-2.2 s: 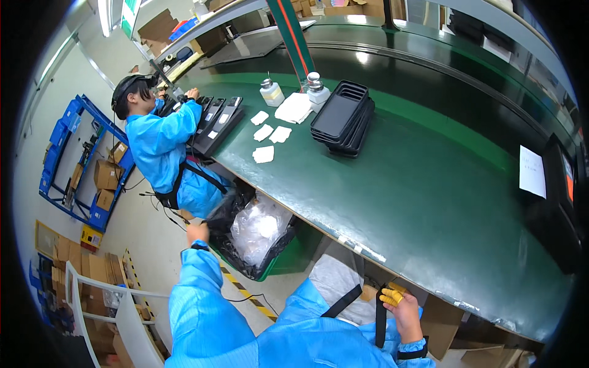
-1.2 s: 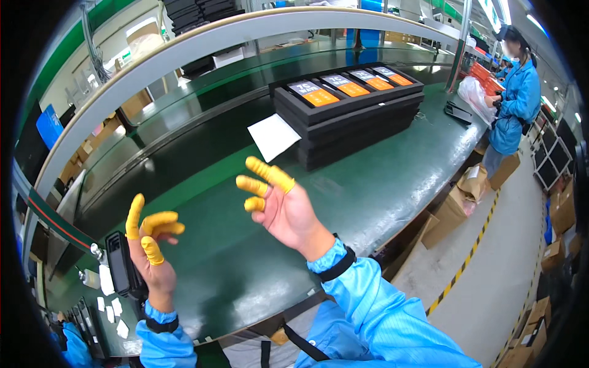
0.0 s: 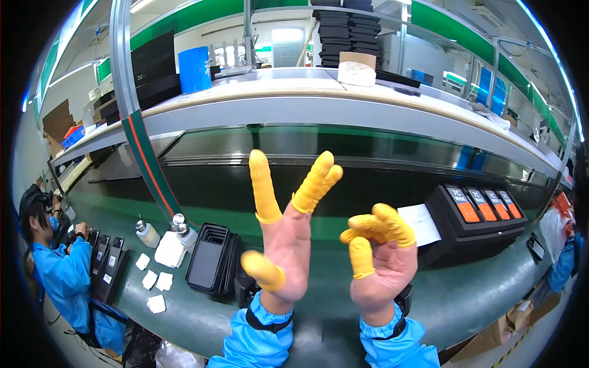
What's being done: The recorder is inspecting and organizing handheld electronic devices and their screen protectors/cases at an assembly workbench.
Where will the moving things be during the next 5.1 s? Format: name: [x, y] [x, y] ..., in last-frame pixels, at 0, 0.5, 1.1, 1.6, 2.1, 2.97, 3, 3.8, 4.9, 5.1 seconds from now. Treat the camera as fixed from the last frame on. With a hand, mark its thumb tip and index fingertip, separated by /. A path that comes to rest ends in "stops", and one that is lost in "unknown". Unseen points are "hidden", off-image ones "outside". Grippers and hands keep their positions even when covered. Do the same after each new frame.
left hand: [238, 272]/[257, 152] [320, 243]/[290, 179] [268, 221]/[295, 182] [293, 231]/[314, 190] [321, 235]/[289, 185] [291, 233]/[291, 188] [317, 264]/[297, 186] [288, 222]/[328, 169] [353, 359]/[292, 259] [392, 351]/[373, 277]
right hand: [349, 242]/[380, 208] [327, 236]/[340, 222] [315, 239]/[322, 223] [312, 244]/[308, 228] [319, 251]/[308, 234] [382, 226]/[365, 176] [402, 219]/[376, 173] unknown

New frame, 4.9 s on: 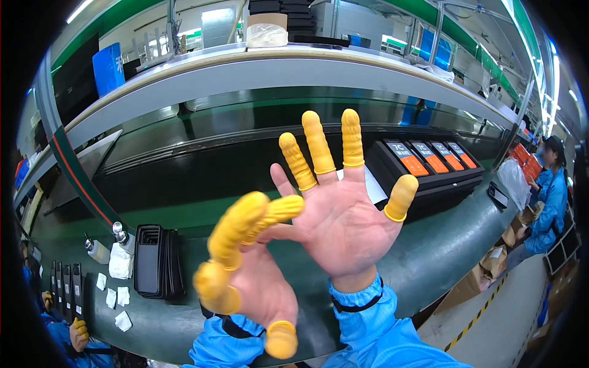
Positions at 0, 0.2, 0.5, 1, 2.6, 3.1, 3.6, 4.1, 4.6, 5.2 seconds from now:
left hand: [288, 361]/[170, 257] [343, 340]/[275, 266] [352, 320]/[362, 254] [372, 304]/[361, 219] unknown
right hand: [420, 174]/[343, 113] [424, 175]/[350, 113] [426, 177]/[356, 116] [406, 195]/[362, 144] unknown

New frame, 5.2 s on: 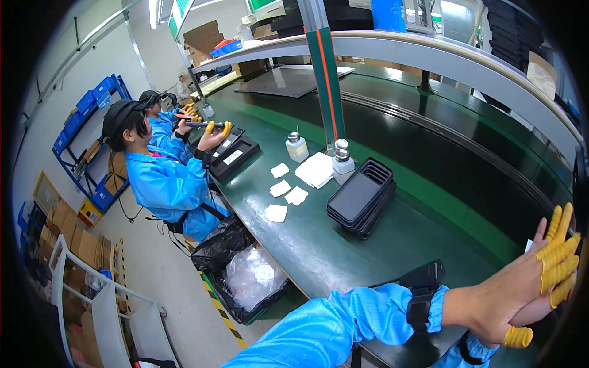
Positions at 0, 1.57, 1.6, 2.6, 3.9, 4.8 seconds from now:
left hand: [530, 331]/[567, 258] [537, 308]/[554, 246] [537, 310]/[557, 246] [531, 312]/[561, 246] [532, 296]/[558, 217] unknown
right hand: [542, 281]/[552, 228] [537, 288]/[539, 207] [539, 283]/[539, 203] [548, 286]/[555, 218] [550, 306]/[565, 227] unknown

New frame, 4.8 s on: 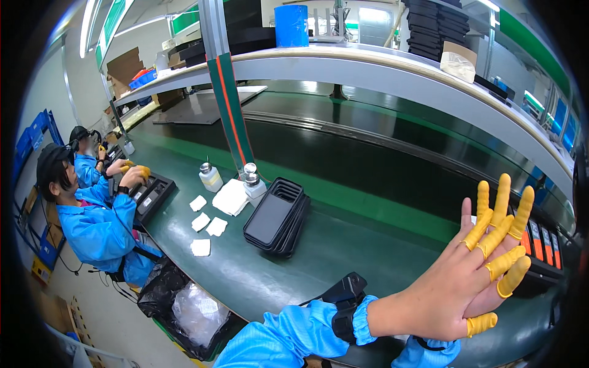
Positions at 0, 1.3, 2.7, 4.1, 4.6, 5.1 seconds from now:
black foam tray holding four phones: [150, 196] [150, 196] [150, 196] [150, 196] [342, 201] [397, 309]
left hand: [487, 316]/[521, 240] [359, 213]/[400, 116] [436, 218]/[441, 184] [188, 221]/[210, 194] [263, 154]/[296, 135] [379, 237]/[367, 214]
right hand: [530, 262]/[522, 193] [439, 211]/[439, 193] [413, 205]/[404, 197] [371, 180]/[379, 167] [401, 244]/[413, 236] outside/[408, 367]

